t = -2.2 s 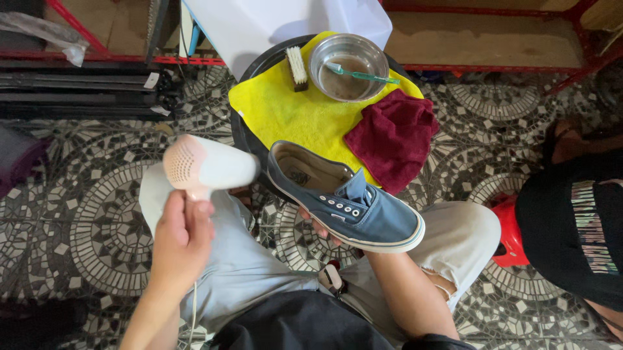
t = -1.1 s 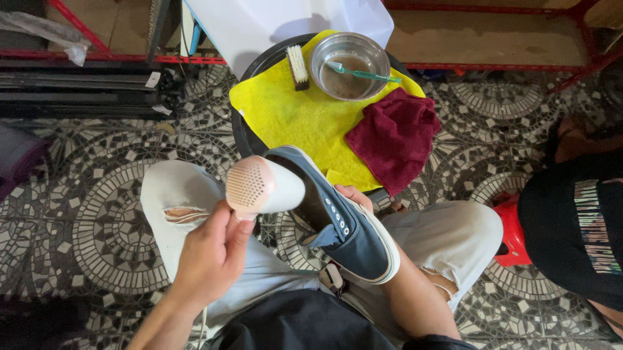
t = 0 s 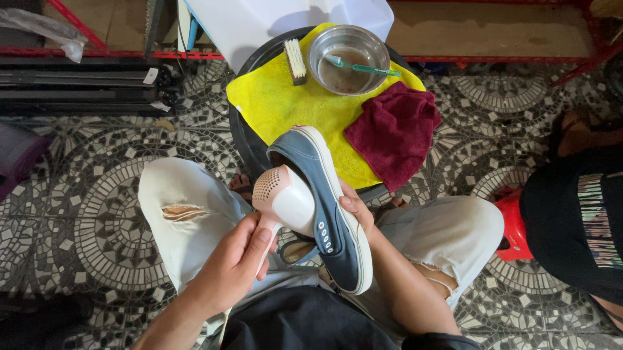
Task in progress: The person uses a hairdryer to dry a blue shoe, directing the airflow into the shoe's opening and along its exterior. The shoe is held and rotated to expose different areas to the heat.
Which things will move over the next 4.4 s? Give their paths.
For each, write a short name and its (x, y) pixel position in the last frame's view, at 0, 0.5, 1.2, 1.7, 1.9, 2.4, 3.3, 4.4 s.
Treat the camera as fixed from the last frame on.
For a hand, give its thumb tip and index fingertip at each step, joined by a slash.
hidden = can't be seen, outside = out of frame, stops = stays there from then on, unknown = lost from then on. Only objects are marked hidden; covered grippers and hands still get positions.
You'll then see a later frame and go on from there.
white and pink hairdryer: (283, 200) (278, 200) (276, 201) (270, 192) (266, 199) (288, 227) (283, 223) (224, 175)
blue canvas shoe: (329, 210) (323, 210) (319, 209) (322, 210) (326, 212) (328, 214) (334, 224) (341, 163)
left hand: (269, 231)/(273, 243) (265, 228)/(265, 247) (263, 227)/(260, 250) (257, 229)/(258, 231) (250, 235)/(242, 218) (250, 241)/(258, 224) (246, 229)/(251, 221) (218, 216)/(228, 214)
right hand: (342, 200)/(314, 175) (337, 203)/(311, 176) (336, 206)/(312, 175) (336, 200)/(312, 174) (338, 197)/(309, 179) (338, 200)/(309, 184) (331, 202)/(305, 188) (325, 185)/(343, 168)

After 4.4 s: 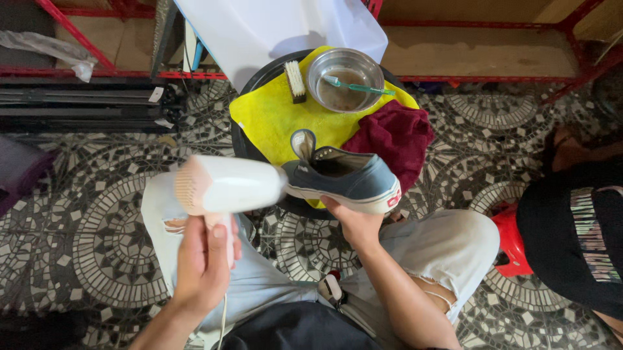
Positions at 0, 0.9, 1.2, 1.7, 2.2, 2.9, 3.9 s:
white and pink hairdryer: (227, 188) (240, 195) (249, 194) (237, 199) (222, 188) (254, 186) (257, 190)
blue canvas shoe: (339, 177) (324, 168) (320, 173) (322, 170) (379, 146) (384, 165) (362, 179)
left hand: (220, 226)/(230, 225) (229, 230)/(240, 234) (236, 230)/(246, 236) (224, 237)/(239, 240) (216, 225)/(229, 224) (243, 222)/(252, 222) (244, 227)/(254, 231)
right hand: (324, 198)/(341, 182) (356, 200)/(322, 176) (361, 185)/(325, 186) (347, 183)/(320, 184) (330, 172)/(349, 147) (348, 186)/(362, 166) (321, 179)/(341, 158)

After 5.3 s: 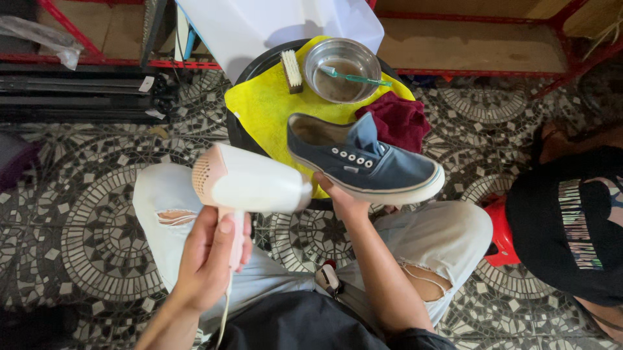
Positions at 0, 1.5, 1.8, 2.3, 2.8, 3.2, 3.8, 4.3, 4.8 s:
white and pink hairdryer: (246, 183) (231, 165) (239, 173) (232, 168) (214, 160) (221, 161) (215, 162) (215, 169) (217, 175)
blue canvas shoe: (363, 162) (358, 153) (357, 150) (358, 149) (355, 151) stops
left hand: (229, 218)/(241, 223) (222, 201)/(225, 204) (223, 207)/(233, 211) (215, 200)/(225, 209) (206, 195)/(214, 202) (208, 196)/(217, 201) (206, 196)/(214, 205) (198, 203)/(213, 207) (194, 207)/(216, 207)
right hand: (319, 176)/(331, 158) (337, 173)/(345, 162) (337, 171)/(351, 152) (347, 171)/(357, 147) (349, 170)/(356, 148) (351, 170)/(357, 147) (351, 170)/(355, 153) (352, 169)/(357, 144) (351, 169)/(350, 145)

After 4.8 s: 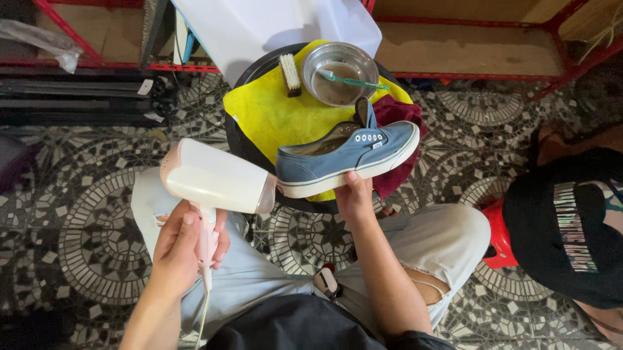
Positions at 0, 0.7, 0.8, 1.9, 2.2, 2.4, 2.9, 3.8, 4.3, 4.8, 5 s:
white and pink hairdryer: (215, 180) (201, 169) (206, 179) (205, 168) (215, 178) (202, 167) (208, 168) (208, 168) (222, 172) (223, 175) (210, 164)
left hand: (192, 213)/(213, 212) (190, 204)/(200, 208) (187, 212)/(202, 224) (195, 202)/(203, 212) (192, 211)/(208, 223) (196, 205)/(201, 211) (197, 204)/(206, 209) (199, 203)/(206, 207) (203, 206)/(217, 214) (204, 207)/(221, 208) (205, 203)/(207, 205)
right hand: (348, 173)/(348, 149) (348, 173)/(350, 149) (347, 173)/(349, 148) (344, 173)/(345, 151) (344, 173)/(345, 152) (342, 173)/(343, 154) (338, 173)/(341, 158) (338, 174)/(343, 158) (334, 174)/(343, 155) stops

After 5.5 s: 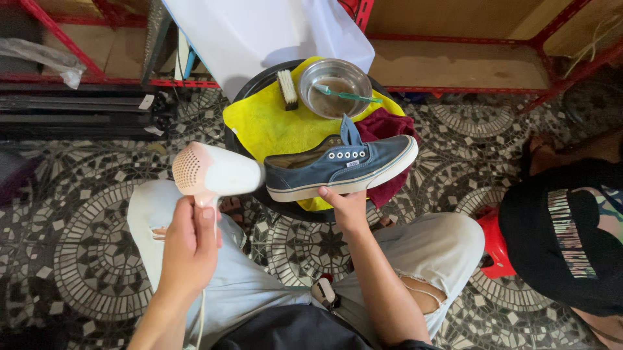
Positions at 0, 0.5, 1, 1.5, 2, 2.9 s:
white and pink hairdryer: (214, 173) (222, 181) (235, 186) (226, 187) (217, 181) (222, 184)
left hand: (208, 209)/(211, 212) (207, 213)/(220, 216) (215, 216)/(229, 218) (205, 219)/(218, 223) stops
right hand: (321, 187)/(334, 169) (319, 187)/(333, 170) (320, 187)/(333, 172) (329, 185)/(339, 167) (350, 181)/(341, 158) (356, 178)/(342, 154)

